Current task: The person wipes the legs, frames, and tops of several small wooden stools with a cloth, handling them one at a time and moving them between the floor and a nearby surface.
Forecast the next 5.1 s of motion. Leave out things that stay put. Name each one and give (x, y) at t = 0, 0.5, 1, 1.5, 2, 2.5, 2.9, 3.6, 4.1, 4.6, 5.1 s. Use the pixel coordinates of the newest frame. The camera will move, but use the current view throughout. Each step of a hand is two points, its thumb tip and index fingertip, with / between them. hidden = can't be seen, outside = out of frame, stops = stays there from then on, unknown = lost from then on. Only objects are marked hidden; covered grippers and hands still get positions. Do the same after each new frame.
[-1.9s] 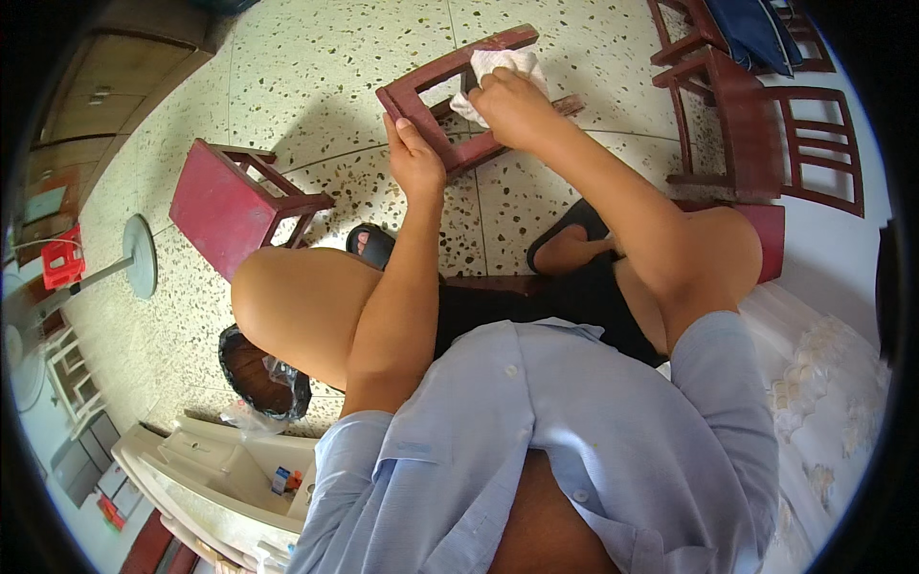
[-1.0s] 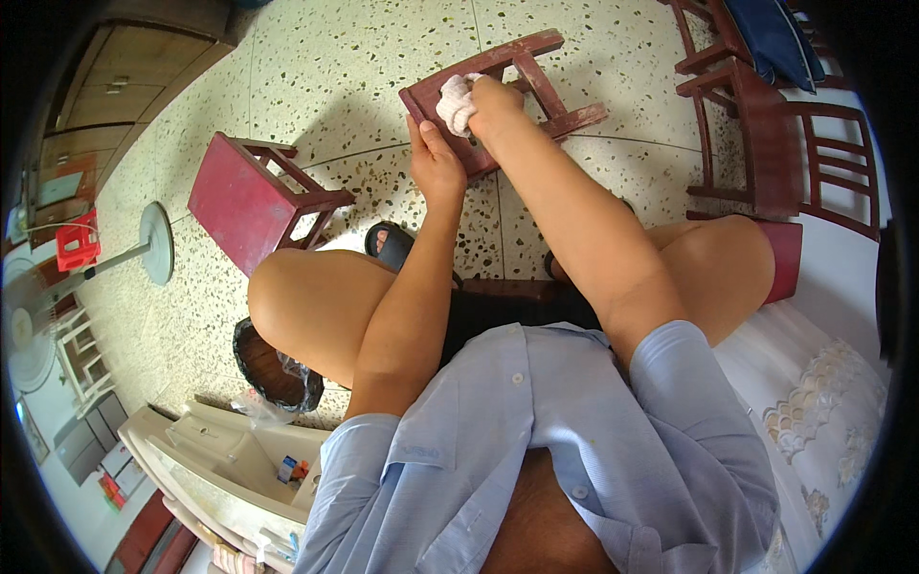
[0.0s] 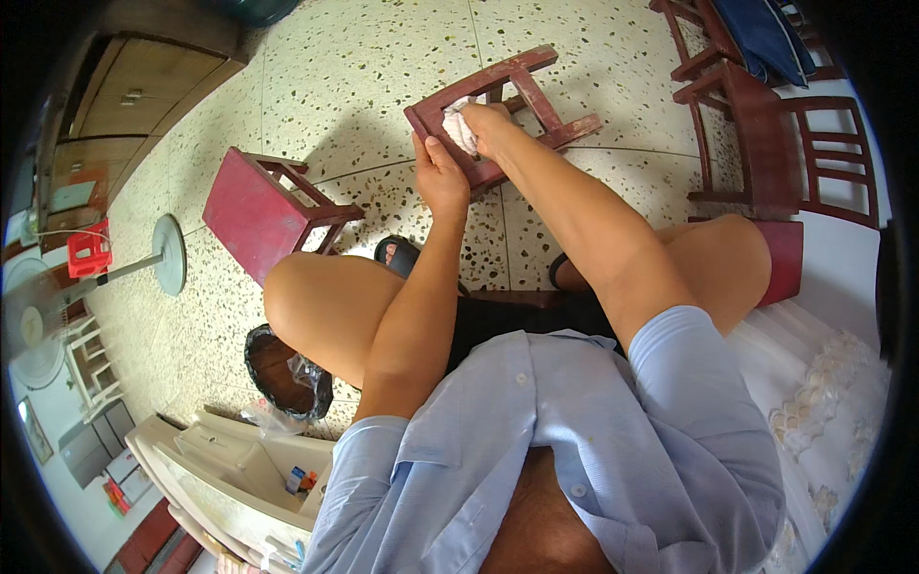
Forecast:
pale pink cloth: (461, 125) (479, 104) (466, 128) (492, 102) (510, 80) (535, 78) (542, 86) (545, 90) (548, 40) (520, 53) (458, 88)
right hand: (455, 114)/(449, 111) (486, 92)/(488, 85) (463, 137)/(459, 128) (502, 95)/(501, 92) (538, 75)/(529, 71) (534, 55)/(533, 57) (554, 92)/(546, 86) (556, 99)/(551, 94) (549, 55)/(549, 39) (531, 64)/(528, 53) (487, 92)/(472, 76)

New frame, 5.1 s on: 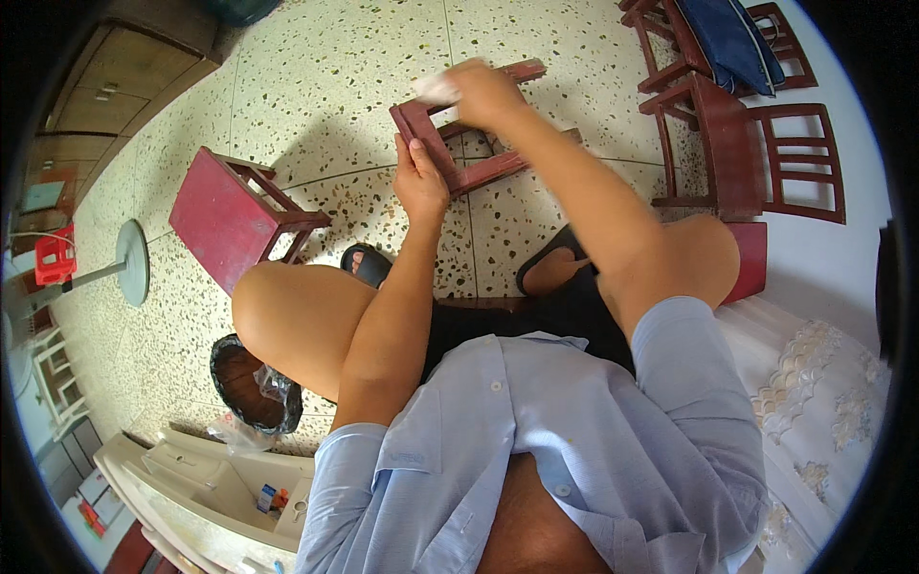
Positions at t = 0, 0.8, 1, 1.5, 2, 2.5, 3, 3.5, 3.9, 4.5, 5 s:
small red wooden stool: (477, 129) (497, 193) (479, 166) (452, 150) (456, 148) (450, 146) (446, 144) (453, 147) stops
pale pink cloth: (437, 90) (544, 158) (531, 163) (509, 193) (483, 185) (438, 199) (431, 180) (430, 180) (433, 176) (438, 177) (450, 176)
left hand: (418, 138)/(401, 130) (416, 162)/(471, 162) (411, 156)/(445, 156) (398, 163)/(419, 160) (401, 169)/(418, 166) (396, 180)/(412, 165) (409, 182)/(412, 168) (415, 166)/(404, 159) (412, 159)/(406, 158) (372, 168)/(379, 168) (150, 283)/(154, 270)
right hand: (465, 96)/(452, 79) (577, 174)/(554, 148) (562, 174)/(539, 146) (535, 203)/(511, 176) (491, 216)/(480, 173) (458, 227)/(433, 212) (449, 197)/(428, 185) (447, 194)/(430, 185) (445, 194)/(430, 184) (451, 189)/(441, 169) (474, 166)/(445, 152)

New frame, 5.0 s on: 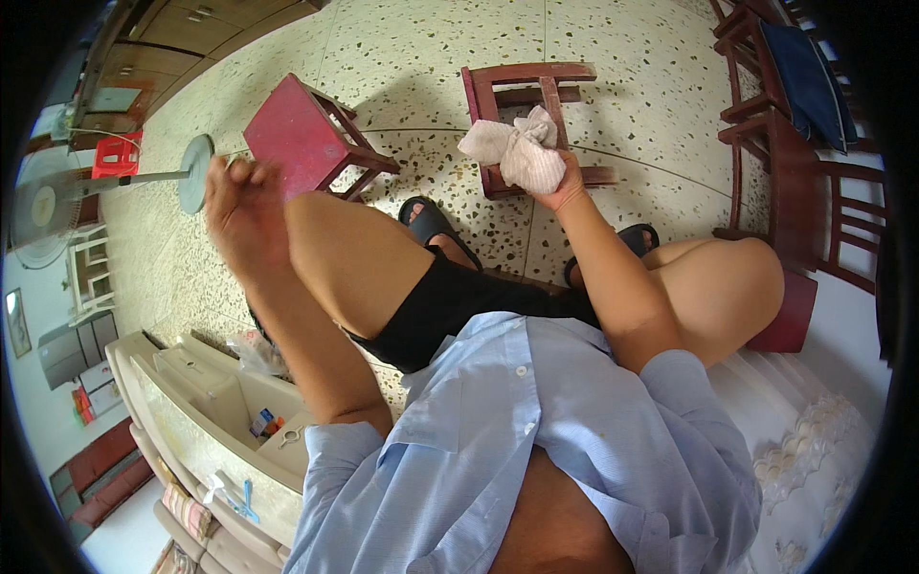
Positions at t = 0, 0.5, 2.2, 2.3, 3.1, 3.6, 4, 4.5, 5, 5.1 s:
small red wooden stool: (527, 115) (527, 115) (527, 130) (525, 130) (531, 126) (530, 125) (531, 127) (541, 131) (536, 129) (527, 125)
pale pink cloth: (518, 151) (526, 146) (475, 83) (482, 83) (553, 157) (503, 169) (460, 99) (487, 83) (496, 161) (477, 127)
left hand: (215, 170)/(222, 159) (295, 294)/(291, 300) (484, 141)/(477, 143) (483, 141)/(476, 143) (480, 138)/(475, 141) (460, 144)/(482, 136) (471, 143)/(482, 141) (469, 143)/(488, 134) (458, 146)/(486, 133) (459, 140)/(481, 128)
right hand: (543, 145)/(517, 128) (554, 127)/(529, 114) (499, 90)/(483, 68) (505, 90)/(489, 66) (560, 183)/(554, 160) (517, 184)/(501, 157) (480, 103)/(462, 83) (482, 107)/(482, 77) (511, 183)/(486, 150) (495, 144)/(469, 117)

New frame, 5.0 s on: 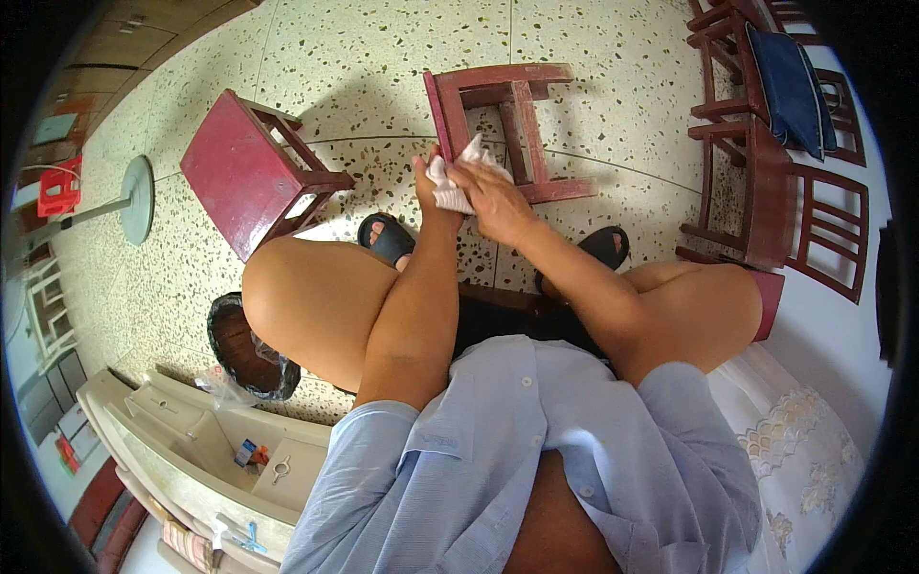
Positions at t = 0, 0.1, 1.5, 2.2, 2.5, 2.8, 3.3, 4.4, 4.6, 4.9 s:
pale pink cloth: (459, 178) (436, 140) (503, 72) (602, 155) (573, 187) (582, 196) (607, 176) (609, 162) (614, 157) (595, 151)
left hand: (413, 159)/(443, 142) (415, 154)/(438, 137) (446, 147)/(434, 146) (442, 142)/(436, 138) (439, 145)/(430, 141) (440, 144)/(432, 140) (441, 144)/(434, 141) (535, 175)/(537, 169) (527, 146)/(521, 139) (371, 112)/(382, 118)
right hand: (476, 201)/(449, 168) (456, 158)/(428, 130) (517, 75)/(505, 56) (606, 137)/(612, 135) (555, 162)/(553, 151) (552, 171)/(546, 162) (590, 163)/(581, 155) (605, 145)/(592, 121) (607, 132)/(594, 111) (590, 128)/(577, 113)

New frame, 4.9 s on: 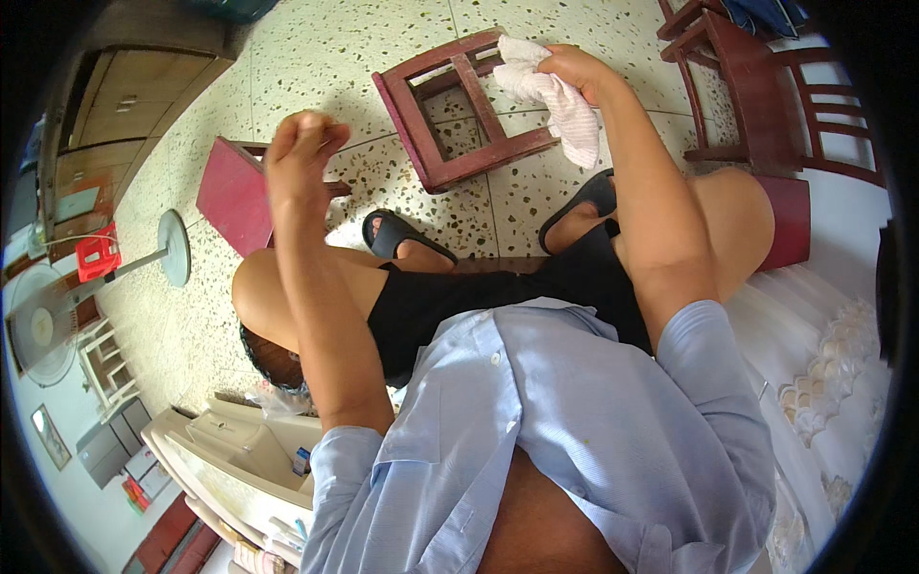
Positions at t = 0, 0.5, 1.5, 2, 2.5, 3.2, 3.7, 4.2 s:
pale pink cloth: (553, 95) (560, 96) (448, 135) (450, 138) (439, 138) (460, 132) (497, 120) (488, 120)
left hand: (314, 116)/(327, 118) (261, 326)/(264, 338) (399, 143)/(395, 128) (356, 146)/(363, 147) (356, 145)/(359, 140) (219, 227)/(225, 226) (268, 349)/(272, 355) (267, 322)/(253, 318)
right hand: (537, 74)/(525, 65) (551, 72)/(543, 71) (432, 123)/(421, 115) (431, 132)/(416, 119) (432, 136)/(411, 123) (456, 111)/(430, 96) (496, 89)/(452, 74) (493, 98)/(454, 86)

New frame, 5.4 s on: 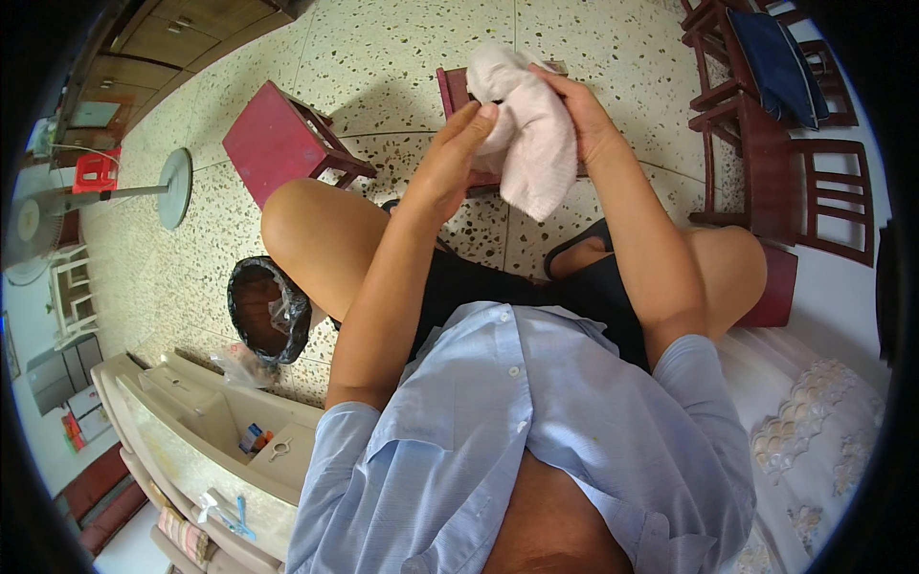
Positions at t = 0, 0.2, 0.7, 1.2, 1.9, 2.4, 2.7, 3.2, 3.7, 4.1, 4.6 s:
pale pink cloth: (524, 129) (526, 126) (550, 126) (544, 136) (536, 135) (527, 133) (544, 121) (575, 107) (589, 107) (580, 130) (564, 164)
left hand: (485, 105)/(499, 115) (499, 124)/(513, 131) (476, 142)/(484, 138) (499, 125)/(514, 128) (521, 146)/(517, 124) (494, 132)/(495, 125) (459, 123)/(462, 121) (197, 253)/(213, 266) (278, 309)/(278, 311) (254, 304)/(226, 282) (500, 131)/(505, 125)
right hand: (537, 66)/(509, 79) (542, 59)/(523, 75) (563, 62)/(540, 69) (542, 83)/(529, 88) (537, 90)/(526, 94) (539, 87)/(525, 89) (563, 80)/(550, 75) (594, 67)/(581, 65) (603, 70)/(591, 69) (588, 100)/(580, 98) (577, 145)/(570, 148)

